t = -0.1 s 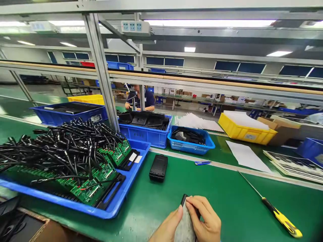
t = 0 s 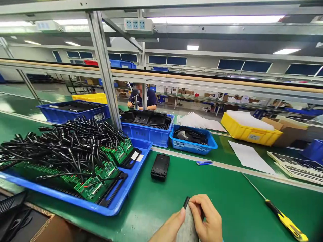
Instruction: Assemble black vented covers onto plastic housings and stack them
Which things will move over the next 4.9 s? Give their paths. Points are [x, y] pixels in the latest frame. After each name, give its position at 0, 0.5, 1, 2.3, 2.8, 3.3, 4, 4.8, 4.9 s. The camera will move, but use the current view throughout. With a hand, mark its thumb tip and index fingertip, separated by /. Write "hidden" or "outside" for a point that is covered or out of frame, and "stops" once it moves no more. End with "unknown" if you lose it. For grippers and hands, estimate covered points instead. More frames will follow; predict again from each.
black vented cover: [186, 206] [183, 206] [183, 206] [178, 195] [168, 188] [146, 175] [166, 181] [173, 194] [172, 194]
whitish backing film: [187, 228] [185, 228] [184, 228] [180, 209] hidden hidden [215, 163] [225, 163] [225, 163]
left hand: [185, 207]/[197, 212] [182, 208]/[193, 219] [179, 207]/[190, 216] [173, 191]/[180, 189] [164, 182]/[173, 182] [138, 168]/[147, 163] [165, 192]/[164, 166] [171, 218]/[181, 198] [173, 219]/[178, 195]
right hand: [192, 203]/[189, 205] [190, 204]/[187, 204] [189, 203]/[187, 206] [190, 225]/[183, 221] unknown

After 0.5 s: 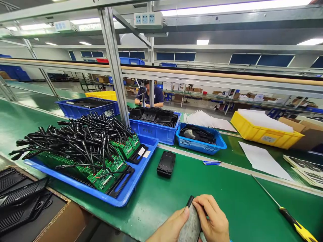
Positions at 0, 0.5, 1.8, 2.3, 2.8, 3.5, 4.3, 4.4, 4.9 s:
black vented cover: [190, 205] [189, 205] [184, 193] [175, 185] [153, 171] [173, 178] [178, 191] stops
whitish backing film: [190, 227] [189, 226] [186, 207] hidden hidden [223, 164] [234, 165] stops
blue pen: [212, 163] [212, 163] [212, 163] [212, 163] [212, 163] [212, 163] [205, 161] [207, 160] [232, 154]
left hand: [188, 207]/[199, 219] [185, 205]/[196, 215] [180, 189]/[186, 188] [171, 179]/[179, 179] [145, 164]/[154, 160] [171, 189]/[171, 163] [176, 214]/[187, 196] [177, 216]/[184, 193] [176, 213]/[175, 178]
right hand: [197, 204]/[194, 204] [195, 202]/[193, 205] [196, 224]/[189, 220] unknown

